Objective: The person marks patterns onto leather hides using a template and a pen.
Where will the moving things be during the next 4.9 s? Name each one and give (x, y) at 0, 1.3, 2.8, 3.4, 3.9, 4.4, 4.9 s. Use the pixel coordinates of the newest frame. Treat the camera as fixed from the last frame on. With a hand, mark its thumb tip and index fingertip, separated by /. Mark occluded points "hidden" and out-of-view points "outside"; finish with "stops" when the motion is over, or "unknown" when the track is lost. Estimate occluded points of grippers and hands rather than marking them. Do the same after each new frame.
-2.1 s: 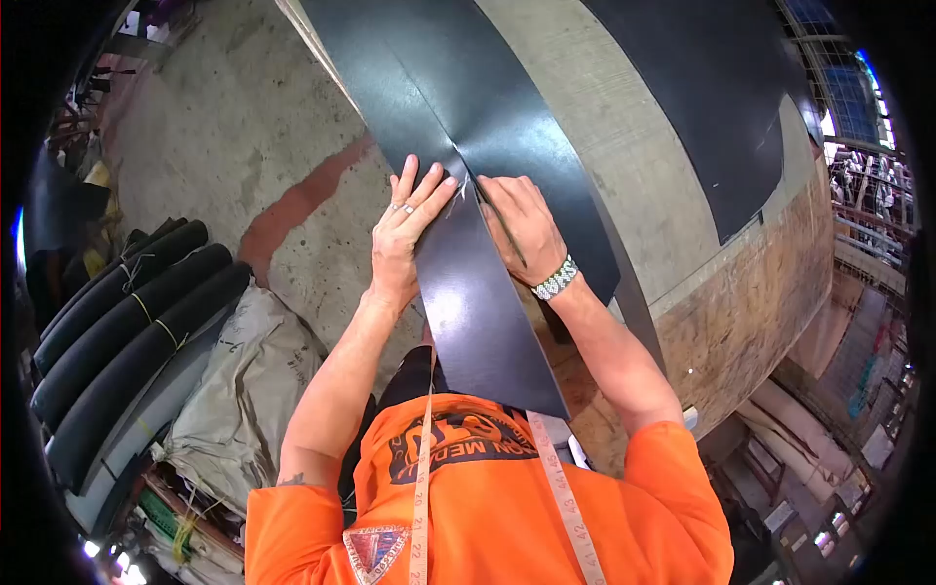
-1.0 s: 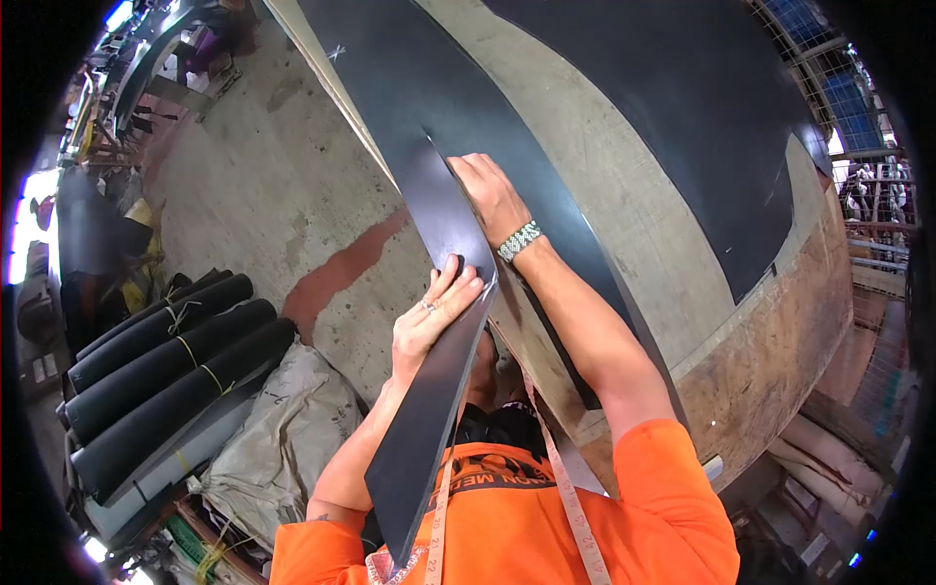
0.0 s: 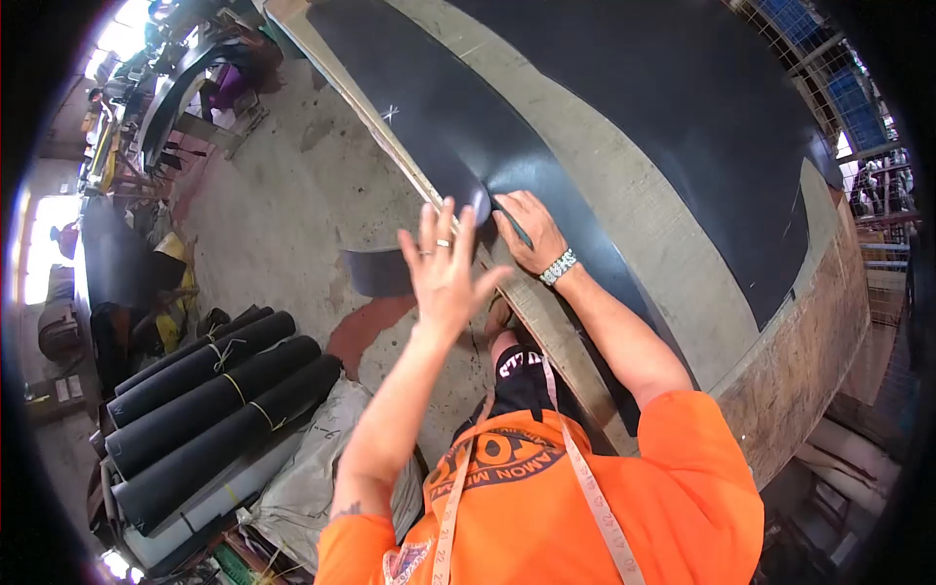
narrow black leather strip: (446, 168) (448, 166) (415, 129) (411, 122) (406, 111) stops
teal utility knife: (512, 224) (509, 227) (477, 184) (471, 175) (450, 148) (455, 154) (446, 147)
left hand: (504, 266)/(468, 215) (482, 224)/(477, 207) (435, 170)/(429, 158) (435, 165)/(427, 159) (414, 159)/(417, 152) (403, 143)/(400, 137) (417, 140)/(411, 135)
right hand: (499, 219)/(499, 203) (502, 222)/(499, 197) (467, 178)/(465, 156) (465, 174)/(462, 149) (442, 142)/(439, 123) (449, 152)/(444, 129) (442, 143)/(437, 122)

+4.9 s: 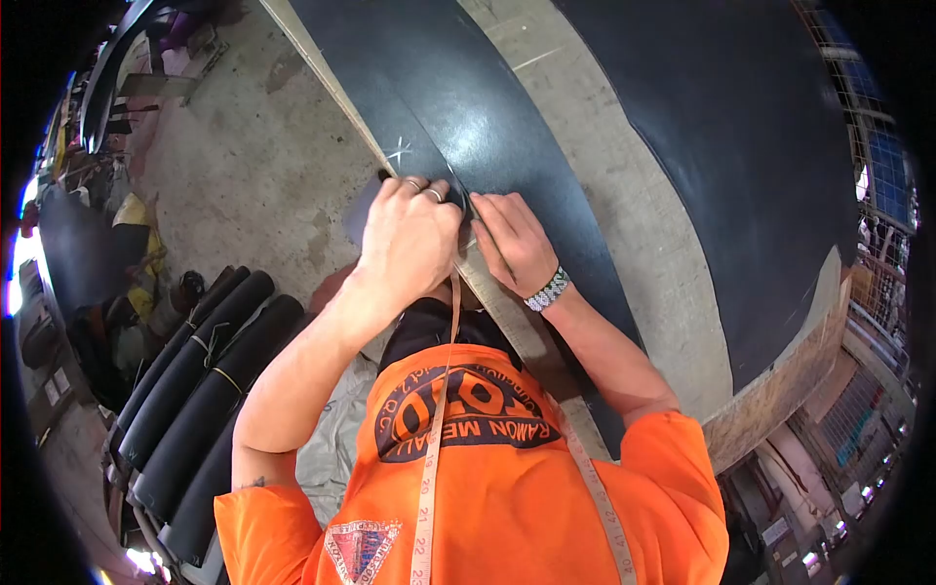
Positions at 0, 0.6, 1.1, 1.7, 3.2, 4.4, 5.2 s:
narrow black leather strip: (421, 164) (412, 159) (398, 160) (385, 113) (379, 104) (344, 67) (331, 54)
teal utility knife: (488, 238) (469, 201) (458, 173) (481, 208) (432, 155) (402, 109) (384, 88)
left hand: (450, 228)/(440, 214) (428, 231)/(423, 228) (380, 223)/(370, 214) (399, 170)/(400, 165) (367, 183)/(394, 148) (355, 106)/(349, 98) (335, 111)/(338, 105)
right hand: (481, 224)/(479, 197) (458, 188)/(455, 158) (447, 164)/(436, 125) (478, 206)/(476, 176) (418, 137)/(414, 105) (400, 110)/(391, 74) (387, 95)/(377, 62)

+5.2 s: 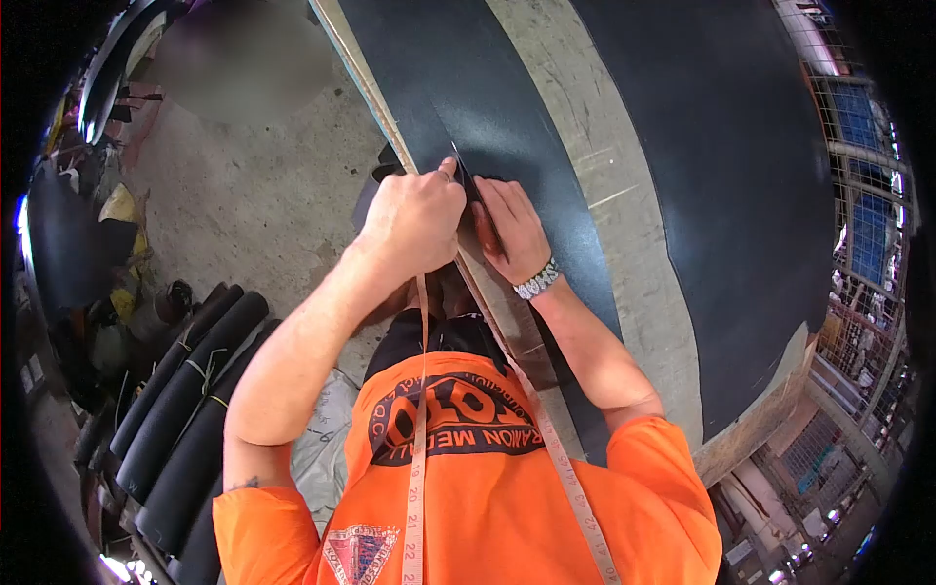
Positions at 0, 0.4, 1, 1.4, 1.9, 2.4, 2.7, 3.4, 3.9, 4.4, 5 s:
narrow black leather strip: (431, 151) (427, 139) (423, 128) (416, 115) (416, 114) (399, 75) (395, 74) (376, 88) (364, 67) (366, 55) (357, 37)
teal utility knife: (481, 205) (473, 185) (472, 180) (463, 157) (439, 111) (447, 120) (452, 133) (423, 128) (408, 100) (411, 91) (391, 66)
left hand: (434, 222)/(433, 212) (416, 221)/(416, 208) (418, 194)/(418, 177) (411, 186)/(410, 171) (391, 196)/(401, 171) (393, 142)/(391, 110) (392, 146)/(387, 101) (372, 154)/(379, 116) (340, 133)/(370, 97) (357, 110)/(363, 85) (337, 90)/(356, 73)
right hand: (480, 210)/(480, 177) (466, 175)/(465, 142) (473, 189)/(472, 152) (458, 155)/(456, 121) (431, 104)/(427, 69) (436, 114)/(439, 88) (441, 132)/(444, 101) (427, 142)/(424, 106) (408, 99)/(404, 67) (411, 100)/(406, 65) (395, 72)/(391, 37)

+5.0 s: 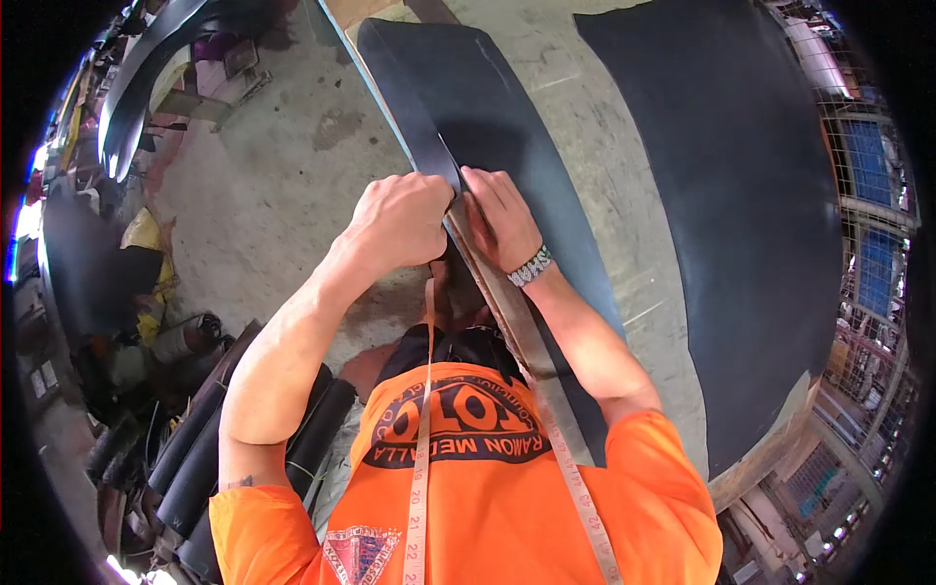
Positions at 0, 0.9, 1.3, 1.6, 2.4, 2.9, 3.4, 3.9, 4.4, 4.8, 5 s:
narrow black leather strip: (434, 161) (413, 137) (413, 122) (418, 119) (386, 91) (368, 76) (361, 62) (329, 52) (317, 67) (107, 268) (124, 255)
teal utility knife: (469, 197) (469, 181) (475, 195) (465, 174) (431, 110) (438, 110) (427, 100) (417, 77) (399, 51) (542, 92) (532, 88)
left hand: (422, 226)/(435, 200) (402, 230)/(407, 207) (406, 194)/(406, 186) (413, 184)/(402, 172) (377, 175)/(385, 147) (370, 164)/(369, 146) (362, 155)/(355, 144) (329, 147)/(321, 134) (326, 173)/(320, 150) (126, 257)/(132, 243) (102, 262)/(106, 250)
right hand: (472, 202)/(470, 167) (465, 179)/(459, 145) (475, 195)/(470, 162) (468, 181)/(461, 144) (426, 110)/(418, 72) (445, 122)/(435, 84) (417, 101)/(409, 58) (411, 72)/(401, 43) (390, 45)/(390, 29) (594, 110)/(562, 96) (601, 104)/(555, 90)

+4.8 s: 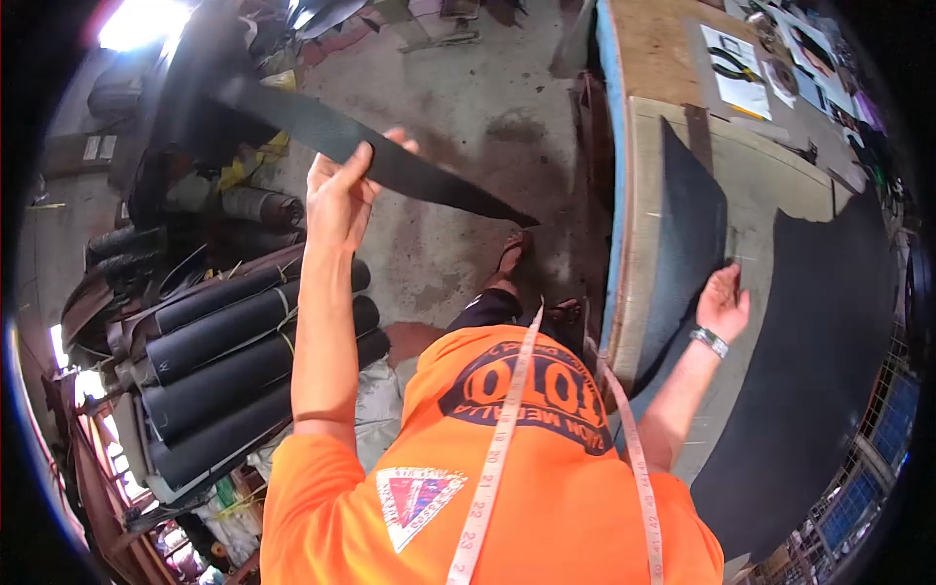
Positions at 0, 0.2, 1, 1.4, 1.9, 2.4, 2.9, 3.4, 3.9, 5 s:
narrow black leather strip: (329, 135) (347, 136) (302, 103) (323, 65) outside outside outside stops
left hand: (362, 144)/(370, 132) (307, 117)/(315, 107) (136, 107)/(145, 97) (149, 81)/(155, 75) (152, 39)/(160, 33) outside outside outside (561, 114)/(590, 110) unknown
right hand: (748, 288)/(737, 265) (759, 295)/(738, 262) (369, 54)/(387, 40) outside outside outside outside (461, 95)/(466, 113) (419, 276)/(422, 281) unknown

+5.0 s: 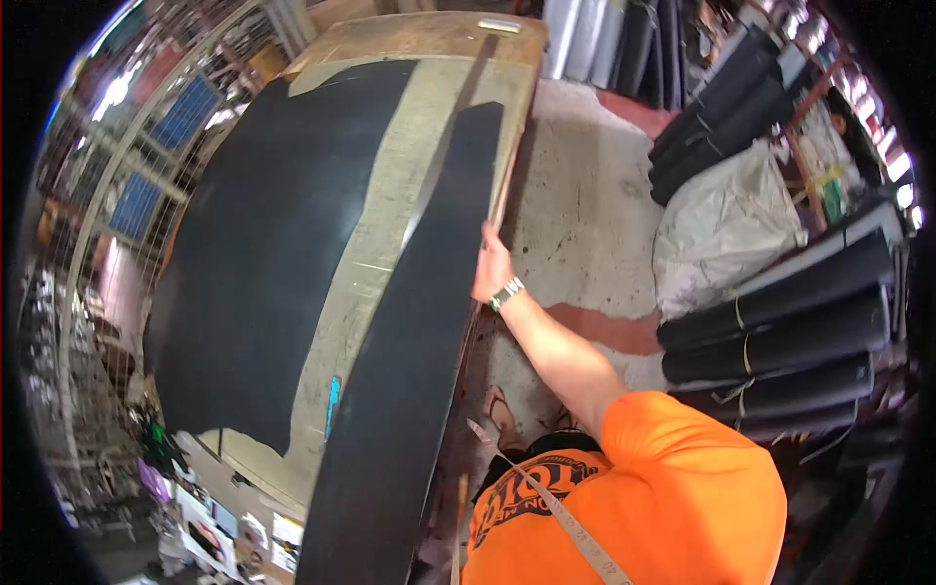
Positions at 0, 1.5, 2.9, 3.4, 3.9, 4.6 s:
wide black leather piece: hidden (816, 516) (824, 549) (779, 557) hidden outside

